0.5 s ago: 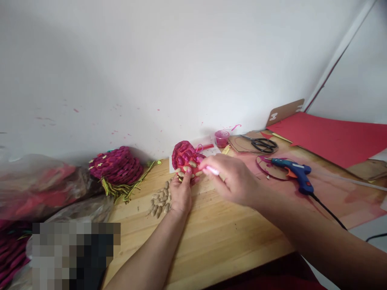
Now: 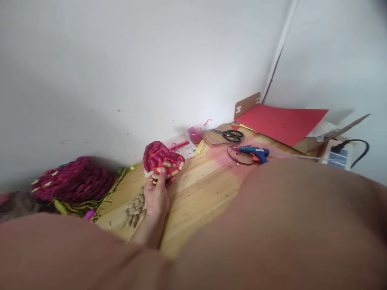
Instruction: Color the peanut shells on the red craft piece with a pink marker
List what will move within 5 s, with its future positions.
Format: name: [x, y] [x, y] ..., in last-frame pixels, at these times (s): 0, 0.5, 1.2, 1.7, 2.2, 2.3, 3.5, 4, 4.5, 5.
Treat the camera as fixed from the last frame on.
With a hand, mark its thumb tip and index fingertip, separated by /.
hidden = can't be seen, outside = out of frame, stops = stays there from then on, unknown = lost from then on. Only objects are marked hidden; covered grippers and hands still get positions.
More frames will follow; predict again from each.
pink and white marker: [172, 166] [167, 162] [191, 152] [190, 154] [190, 154] [190, 154] [189, 157] [188, 159] [187, 162] [186, 163]

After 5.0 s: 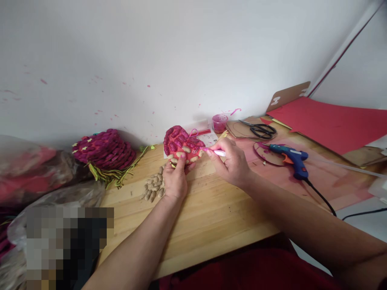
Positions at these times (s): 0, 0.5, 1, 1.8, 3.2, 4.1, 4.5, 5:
right hand: [210, 151]/[213, 156] [214, 148]/[218, 151] [215, 144]/[219, 148] [209, 151]/[213, 155] [212, 149]/[215, 152] stops

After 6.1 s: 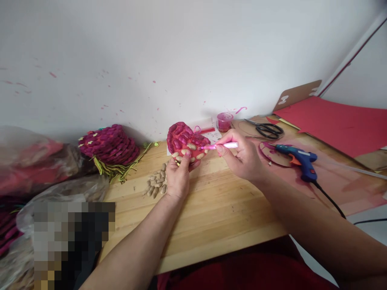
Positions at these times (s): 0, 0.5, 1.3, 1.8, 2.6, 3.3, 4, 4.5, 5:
red peanut-shell craft piece: [187, 143] [187, 141] [185, 143] [189, 144] [187, 144] [190, 143] [196, 143] stops
pink and white marker: [221, 147] [220, 146] [224, 141] [244, 116] [226, 113] [230, 138] [223, 149] [225, 147] [229, 146]
left hand: [192, 149]/[190, 150] [194, 151]/[191, 150] [191, 150]/[187, 151] [195, 151]/[190, 152] [193, 149]/[190, 151] [196, 151]/[193, 152] [200, 155]/[196, 158] stops
right hand: [218, 145]/[220, 147] [216, 144]/[220, 146] [220, 140]/[223, 143] [239, 109]/[241, 113] [221, 116]/[228, 116] [227, 132]/[230, 134] [220, 147]/[223, 149] [222, 145]/[226, 147] [224, 144]/[228, 145]

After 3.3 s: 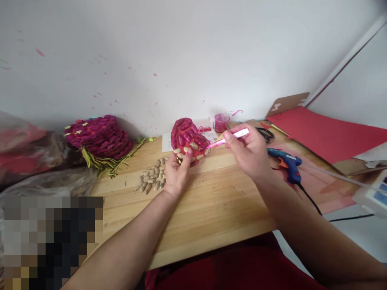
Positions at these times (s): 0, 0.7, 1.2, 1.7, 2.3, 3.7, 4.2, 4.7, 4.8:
pink and white marker: [228, 139] [221, 148] [223, 146] [227, 145] [227, 146] [221, 151] [218, 152] [224, 149] [220, 150]
right hand: [226, 132]/[228, 135] [218, 146]/[221, 148] [220, 145]/[223, 147] [222, 143]/[226, 145] [222, 143]/[227, 147] [214, 150]/[217, 153] [213, 152]/[215, 155] [219, 148]/[221, 150] [216, 150]/[217, 152]

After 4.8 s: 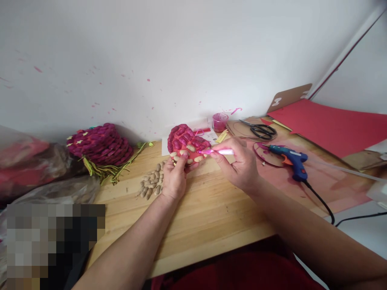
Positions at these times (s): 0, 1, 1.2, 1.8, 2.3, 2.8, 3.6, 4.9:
red peanut-shell craft piece: [187, 144] [186, 143] [187, 144] [186, 144] [187, 144] [195, 146] [195, 145] [190, 143]
pink and white marker: [217, 151] [216, 155] [215, 154] [221, 150] [218, 151] [219, 148] [219, 150] [239, 111]
left hand: [191, 151]/[186, 153] [190, 150]/[186, 152] [190, 150]/[187, 153] [189, 150]/[185, 153] [190, 151]/[187, 153] [201, 156]/[197, 156] [198, 154]/[196, 157] [192, 151]/[191, 154]
right hand: [213, 152]/[214, 153] [212, 154]/[212, 157] [212, 153]/[212, 155] [214, 152]/[215, 153] [214, 151]/[215, 153] [216, 147]/[217, 149] [217, 149]/[218, 150] [235, 108]/[235, 111]

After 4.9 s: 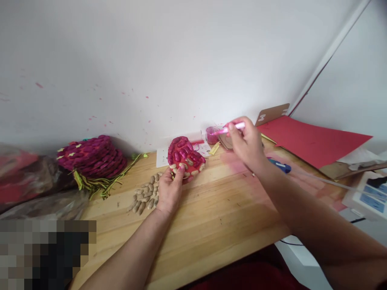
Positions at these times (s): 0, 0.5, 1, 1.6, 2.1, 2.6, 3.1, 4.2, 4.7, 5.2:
red peanut-shell craft piece: [184, 157] [183, 157] [183, 158] [191, 165] [195, 168] [196, 168] [196, 169] [196, 172] [195, 169] [193, 170]
pink and white marker: [229, 129] [216, 127] [218, 123] [212, 157] [214, 158] [214, 155] [213, 161] [210, 166] [208, 167] [207, 170]
left hand: [187, 165]/[185, 167] [187, 165]/[184, 168] [184, 162]/[183, 165] [186, 166]/[184, 173] [189, 169]/[186, 176] [190, 168]/[189, 179] [190, 170]/[188, 181] [194, 171]/[190, 185] [193, 171]/[189, 186] [189, 169]/[186, 183]
right hand: [225, 126]/[225, 129] [208, 130]/[214, 129] [214, 119]/[219, 125] [212, 154]/[213, 156] [212, 153]/[213, 155] [213, 153]/[214, 154] [209, 158]/[213, 159] [205, 164]/[209, 167] [205, 167]/[206, 170] [204, 171]/[206, 172]

